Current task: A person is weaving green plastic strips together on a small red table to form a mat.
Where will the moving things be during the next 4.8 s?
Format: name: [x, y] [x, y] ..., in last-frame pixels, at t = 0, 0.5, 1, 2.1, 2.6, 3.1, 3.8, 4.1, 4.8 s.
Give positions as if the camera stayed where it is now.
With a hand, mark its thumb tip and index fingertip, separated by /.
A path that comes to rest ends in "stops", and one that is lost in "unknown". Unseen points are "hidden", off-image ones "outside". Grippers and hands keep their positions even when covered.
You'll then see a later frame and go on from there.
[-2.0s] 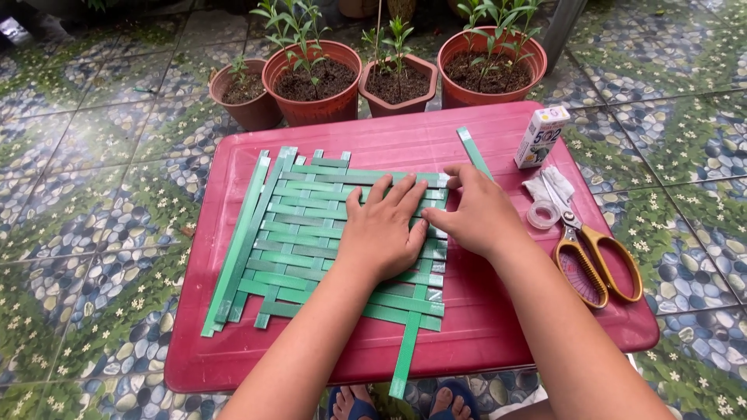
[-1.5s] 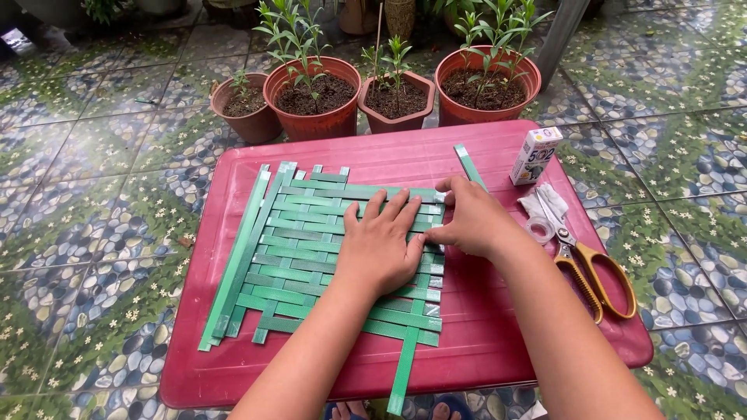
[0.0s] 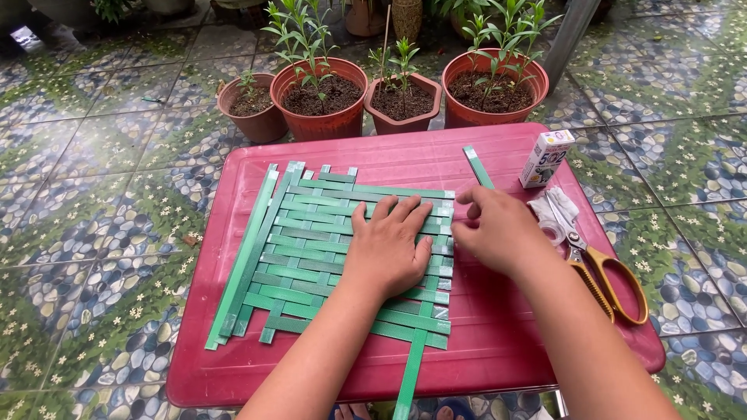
woven green strip mat: [350, 257] [349, 257] [354, 254] [367, 256] [368, 257] [364, 258] [358, 266] [353, 265] [348, 262]
left hand: [425, 239]/[430, 208] [429, 238]/[430, 205] [431, 199]/[432, 185] [431, 195]/[432, 189] [431, 198]/[430, 186] [427, 215]/[434, 196] [268, 265]/[261, 249] [265, 268]/[237, 238] [244, 273]/[239, 239]
right hand: [450, 232]/[459, 207] [407, 402]/[399, 311] outside/[401, 313] [400, 418]/[402, 316] [404, 417]/[403, 317] [416, 411]/[404, 315] [418, 379]/[409, 305] [430, 374]/[429, 283] [424, 319]/[439, 271]

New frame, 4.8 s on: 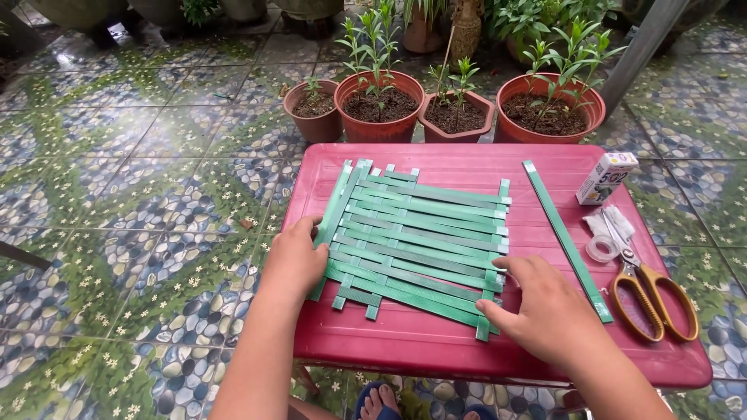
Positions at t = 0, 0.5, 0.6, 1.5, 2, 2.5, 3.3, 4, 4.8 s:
woven green strip mat: [414, 247] [439, 252] [440, 252] [438, 252] [440, 252] [463, 261] [471, 281] [460, 295] [435, 205]
bunch of loose green strips: [330, 219] [335, 235] [333, 235] [319, 218] [301, 216] stops
left hand: [322, 246]/[318, 218] [328, 256]/[337, 245] [328, 253]/[329, 238] [323, 241]/[313, 219] [367, 247]/[358, 225] [371, 315]/[376, 298] [392, 293]/[382, 280] [363, 231]/[366, 234] [263, 132]/[297, 107]
right hand: [482, 303]/[496, 265] [498, 297]/[509, 250] [503, 294]/[510, 249] [506, 289]/[512, 249] [540, 294]/[557, 282] [536, 349]/[519, 367] [520, 360]/[513, 371] [526, 369]/[527, 357] [537, 249]/[531, 236]

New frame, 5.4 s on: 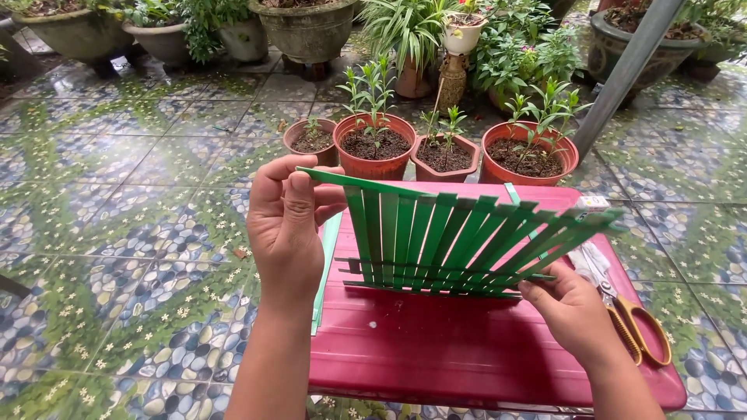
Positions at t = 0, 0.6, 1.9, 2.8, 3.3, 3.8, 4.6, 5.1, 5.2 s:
woven green strip mat: [444, 243] [449, 243] [447, 238] [446, 239] [442, 231] [431, 272] [447, 237] [454, 243] [452, 242]
left hand: [299, 179]/[311, 169] [322, 190]/[334, 189] [330, 216]/[338, 221] [339, 239]/[346, 241] [360, 242]/[361, 241] [343, 228]/[355, 225] [354, 236]/[356, 230] [352, 236]/[360, 241] [350, 236]/[359, 243]
right hand: [521, 285]/[515, 272] [560, 253]/[544, 234] [574, 230]/[565, 232] [551, 253]/[540, 253] [514, 270]/[516, 275] [500, 281]/[503, 281] [520, 273]/[521, 261] [568, 246]/[562, 239] [564, 247]/[556, 245]

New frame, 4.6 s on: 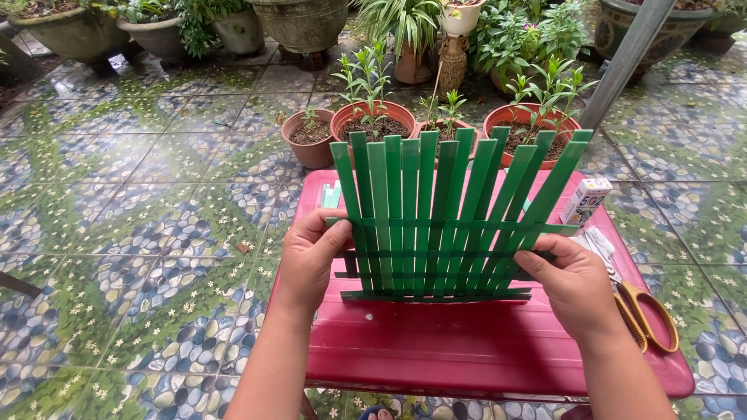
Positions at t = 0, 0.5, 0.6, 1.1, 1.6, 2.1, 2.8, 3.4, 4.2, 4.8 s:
woven green strip mat: [444, 224] [450, 230] [448, 229] [446, 230] [445, 224] [446, 247] [456, 230] [448, 231] [441, 229] [471, 208]
left hand: [347, 226]/[349, 220] [344, 226]/[353, 231] [343, 227]/[352, 233] [343, 235]/[354, 241] [354, 242]/[358, 238] [363, 245]/[365, 238] [364, 237]/[363, 233] [347, 225]/[350, 226] [343, 223]/[346, 222] [308, 223]/[326, 219]
right hand: [521, 259]/[522, 247] [570, 229]/[563, 222] [565, 231]/[558, 229] [551, 241]/[543, 240] [543, 247]/[539, 238] [532, 247]/[533, 239] [550, 227]/[550, 218] [568, 226]/[560, 225] [517, 261]/[507, 247] [532, 239]/[534, 236]

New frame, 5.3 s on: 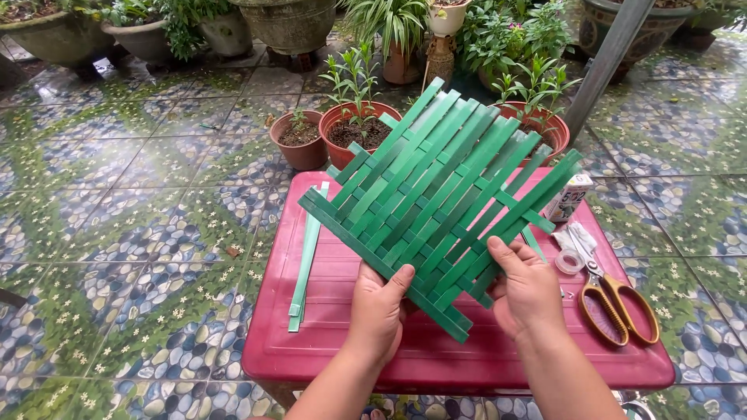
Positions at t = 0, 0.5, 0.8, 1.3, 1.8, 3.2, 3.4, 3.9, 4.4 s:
woven green strip mat: [441, 204] [443, 200] [444, 198] [440, 218] [474, 317] [442, 269] [438, 267] [429, 266] [429, 266]
left hand: [409, 266]/[393, 237] [408, 267]/[394, 242] [407, 267]/[393, 242] [376, 256]/[374, 241] [357, 253]/[379, 239] [373, 267]/[370, 255] [373, 268]/[367, 254] [362, 263]/[360, 247] [310, 297]/[291, 293]
right hand: [494, 240]/[508, 246] [492, 239]/[503, 248] [493, 237]/[502, 255] [516, 323]/[476, 286] [536, 238]/[469, 273] [497, 251]/[501, 233] [493, 246]/[497, 226] [509, 243]/[517, 224] [522, 241]/[523, 227]

